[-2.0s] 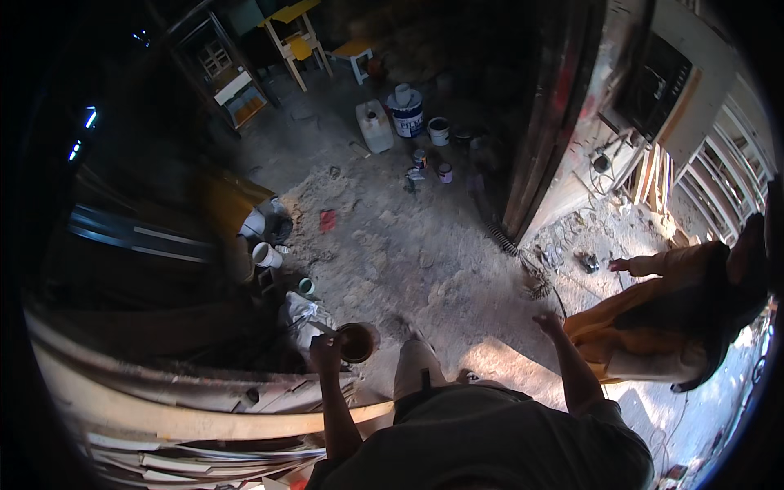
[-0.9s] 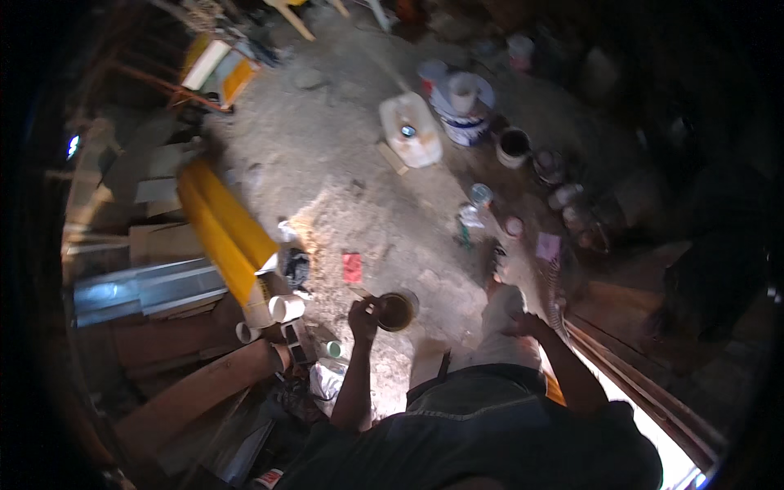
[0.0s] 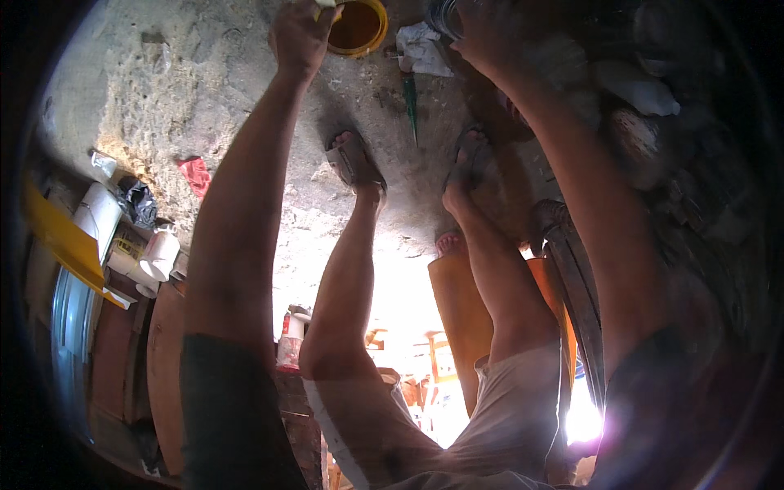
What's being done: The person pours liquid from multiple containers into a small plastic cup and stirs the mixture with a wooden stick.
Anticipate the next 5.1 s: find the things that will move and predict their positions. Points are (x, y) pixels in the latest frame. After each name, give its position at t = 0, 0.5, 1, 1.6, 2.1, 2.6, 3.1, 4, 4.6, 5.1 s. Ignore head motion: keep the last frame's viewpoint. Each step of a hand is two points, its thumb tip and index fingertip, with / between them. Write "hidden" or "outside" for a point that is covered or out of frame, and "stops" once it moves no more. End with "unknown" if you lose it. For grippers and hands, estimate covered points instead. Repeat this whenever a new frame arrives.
small plastic cup with yellow rim: (356, 27) outside outside stops
wooden stirring stick: (326, 4) outside outside stops
green-handled screwdriver: (410, 100) (410, 100) (395, 123) (454, 108) (487, 83) (481, 77) (478, 82) (459, 105) stops
small blue can of orange paint: (442, 16) (442, 16) (442, 16) (463, 20) (469, 17) (469, 20) (459, 18) stops
round metal paint can lid: (448, 13) (448, 13) (448, 13) (448, 13) (448, 13) (478, 20) (482, 12) hidden (670, 42) (664, 34)
left hand: (345, 6)/(323, 6) outside (299, 8)/(269, 10) (449, 34)/(497, 3) (453, 35)/outside (451, 35)/outside (465, 30)/(502, 5) unknown
right hand: (463, 34)/outside (422, 75)/(411, 52) (407, 123)/(411, 112) (454, 122)/(456, 109) (480, 99)/(481, 98) (476, 97)/(472, 89) (469, 96)/(476, 87) (457, 119)/(468, 111) stops

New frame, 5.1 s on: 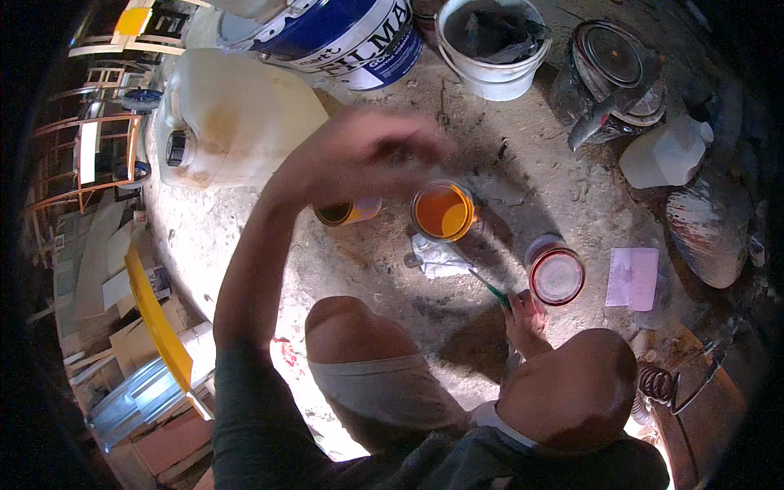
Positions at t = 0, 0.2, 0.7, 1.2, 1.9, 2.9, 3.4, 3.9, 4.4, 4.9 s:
green-handled screwdriver: (496, 293) (493, 297) (498, 297) (490, 307) (495, 314) stops
small blue can of orange paint: (442, 211) (442, 211) (453, 207) (433, 229) (289, 274) (286, 227) (284, 223) (280, 222) stops
left hand: (443, 190)/(440, 162) (380, 266)/(373, 233) (459, 240)/(428, 183) (446, 263)/(407, 209) (316, 284)/(274, 268) (308, 244)/(260, 226) (304, 236)/(258, 216) (299, 236)/(254, 213) stops
right hand: (506, 310)/(513, 298) (504, 312)/(509, 301) (504, 314)/(510, 302) (495, 323)/(498, 304) (316, 176)/(327, 162) (303, 168)/(308, 154) (294, 170)/(301, 162) (288, 173)/(296, 160) (283, 173)/(293, 167) (277, 175)/(293, 170)

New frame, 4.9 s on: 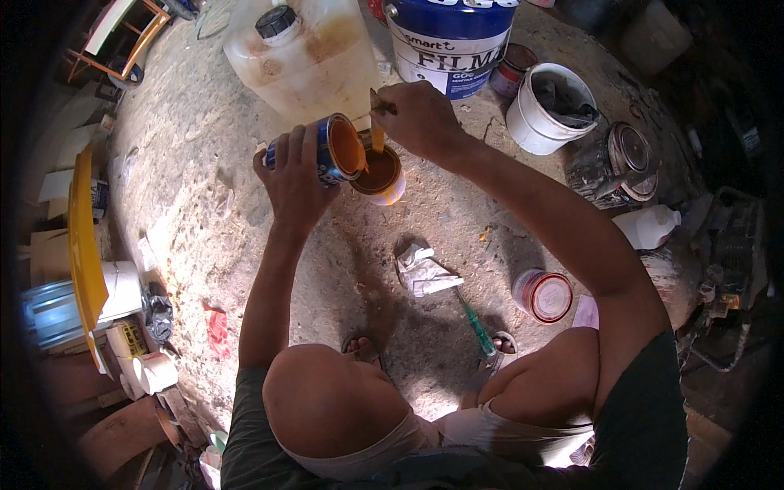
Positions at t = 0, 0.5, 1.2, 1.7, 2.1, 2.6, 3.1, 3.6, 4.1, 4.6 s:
wooden stirring stick: (376, 122) (367, 130) (362, 156) (382, 142) (377, 139) (386, 137) stops
small blue can of orange paint: (328, 149) (339, 148) (302, 164) (357, 213) (496, 248) (535, 221) (536, 222) (536, 222) (538, 225) (481, 236)
round metal paint can lid: (630, 147) (630, 147) (630, 147) (630, 147) (630, 147) (627, 141) (625, 137) (628, 146) (632, 126) (616, 119)
left hand: (333, 177)/(315, 126) (342, 175)/(313, 126) (336, 185)/(284, 156) (392, 244)/(336, 196) (493, 278)/(480, 220) (539, 246)/(534, 204) (507, 266)/(496, 208) (494, 283)/(487, 233) (534, 248)/(526, 196) (486, 267)/(465, 211)
right hand: (375, 104)/(385, 111) (369, 110)/(373, 112) (368, 164)/(369, 157) (384, 133)/(394, 138) (381, 133)/(393, 133) (546, 57)/(548, 53) (628, 154)/(639, 147) (620, 158)/(634, 144) (629, 138)/(635, 116) (613, 141)/(617, 94)

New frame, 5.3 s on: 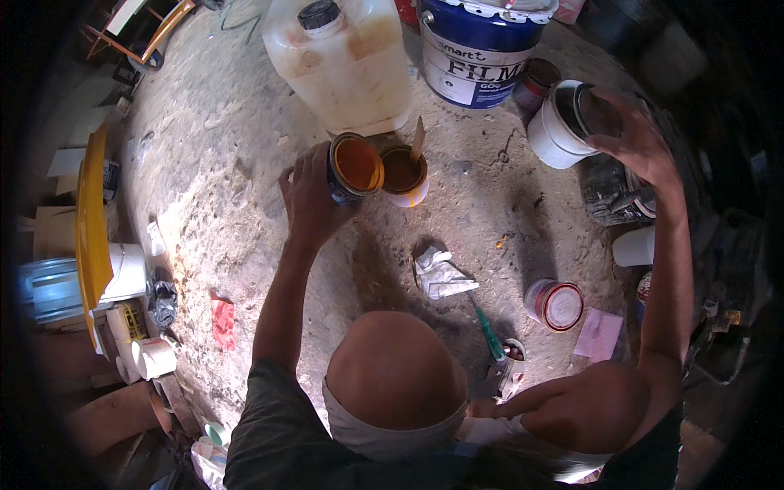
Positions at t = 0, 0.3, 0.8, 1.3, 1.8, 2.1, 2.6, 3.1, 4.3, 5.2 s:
small blue can of orange paint: (353, 167) (356, 156) (360, 147) (355, 153) (352, 170) (381, 192) (535, 249) (583, 256) (577, 252) (563, 256)
round metal paint can lid: (597, 114) (600, 118) (599, 119) (580, 125) (557, 139) (565, 136) (612, 171) (648, 228) (590, 255) (589, 257)
left hand: (358, 195)/(332, 145) (362, 182)/(353, 129) (364, 174)/(348, 121) (366, 178)/(336, 131) (375, 193)/(334, 151) (414, 220)/(366, 171) (516, 271)/(532, 218) (563, 273)/(592, 233) (557, 269)/(581, 230) (555, 273)/(583, 262)
right hand: (597, 142)/(600, 91) (598, 147)/(604, 97) (596, 148)/(601, 99) (576, 160)/(575, 110) (555, 169)/(557, 121) (570, 168)/(570, 117) (605, 201)/(607, 147) (635, 257)/(651, 207) (574, 275)/(596, 243) (595, 287)/(588, 253)

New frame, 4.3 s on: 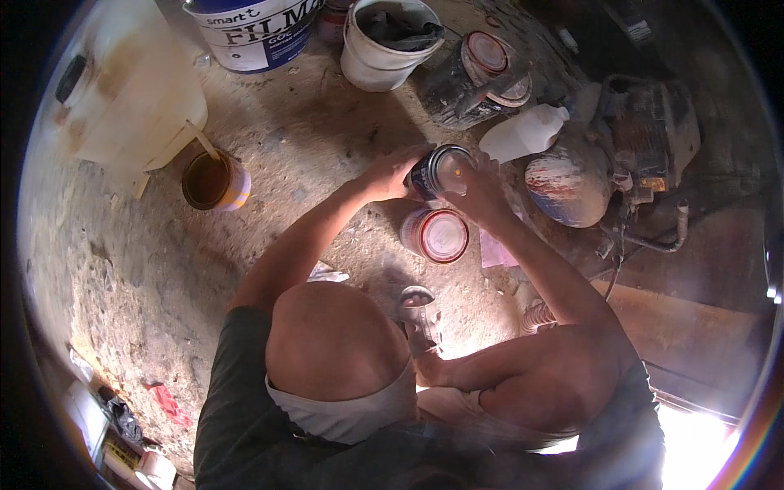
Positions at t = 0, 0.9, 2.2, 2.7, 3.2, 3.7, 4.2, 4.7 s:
small plastic cup with yellow rim: (213, 181) (213, 181) (213, 181) (214, 180) (215, 190) (234, 185) (241, 184) (245, 183)
wooden stirring stick: (203, 141) (203, 141) (203, 141) (189, 132) (183, 152) (216, 125) (223, 131) (227, 132)
small blue can of orange paint: (439, 173) (425, 188) stops
round metal paint can lid: (453, 171) (451, 172) (441, 199) stops
left hand: (424, 197)/(435, 147) (422, 204)/(448, 180) (214, 297)/(213, 291) unknown
right hand: (445, 197)/(457, 154) (475, 201)/(452, 168) (286, 159)/(300, 143) (205, 167)/(202, 144) (219, 157)/(220, 147) (241, 156)/(247, 141) (250, 158)/(260, 154) (252, 157)/(265, 155)

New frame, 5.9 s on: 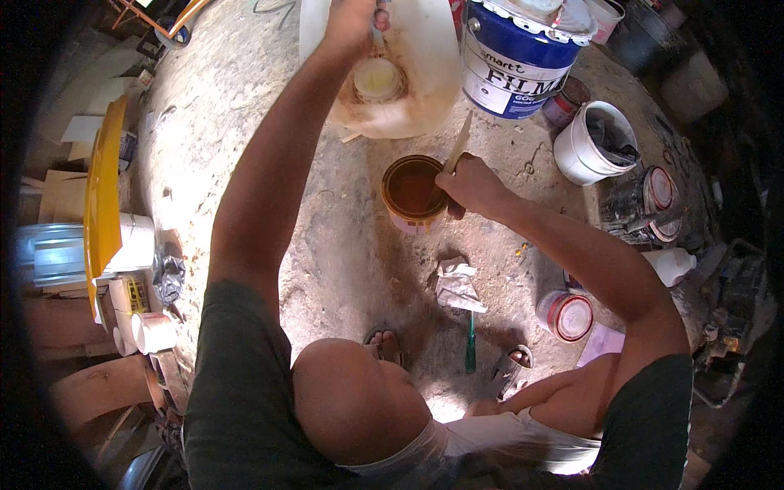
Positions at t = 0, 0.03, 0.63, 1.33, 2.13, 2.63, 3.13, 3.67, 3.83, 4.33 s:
small plastic cup with yellow rim: (415, 191) (416, 194) (434, 262) (443, 301) (438, 301) (438, 300) (441, 284) (437, 268) stops
wooden stirring stick: (457, 147) (458, 149) (484, 224) (480, 265) (477, 270) (478, 271) (482, 257) (482, 237) (482, 232) (480, 232)
large translucent jerrycan: (386, 67) (386, 72) (387, 126) (413, 176) (408, 177) (408, 175) (411, 163) (403, 147) (403, 141) (399, 140)
black screw cap: (381, 10) (384, 15) (411, 149) (461, 263) (461, 259) (462, 256) (465, 235) (455, 195) (453, 185) (452, 185)
left hand: outside outside (430, 125)/(421, 113) (470, 268)/(454, 230) (469, 264)/(450, 228) (469, 261)/(450, 223) (473, 236)/(455, 202) (460, 177)/(449, 157) (459, 164)/(447, 148) (446, 153)/(443, 139)
right hand: (443, 181)/(453, 192) (444, 184)/(455, 195) (460, 252)/(467, 266) (459, 284)/(462, 276) (457, 287)/(466, 291) (456, 286)/(464, 290) (456, 275)/(461, 274) (463, 262)/(471, 271) (462, 261)/(472, 266) (457, 265)/(468, 269)

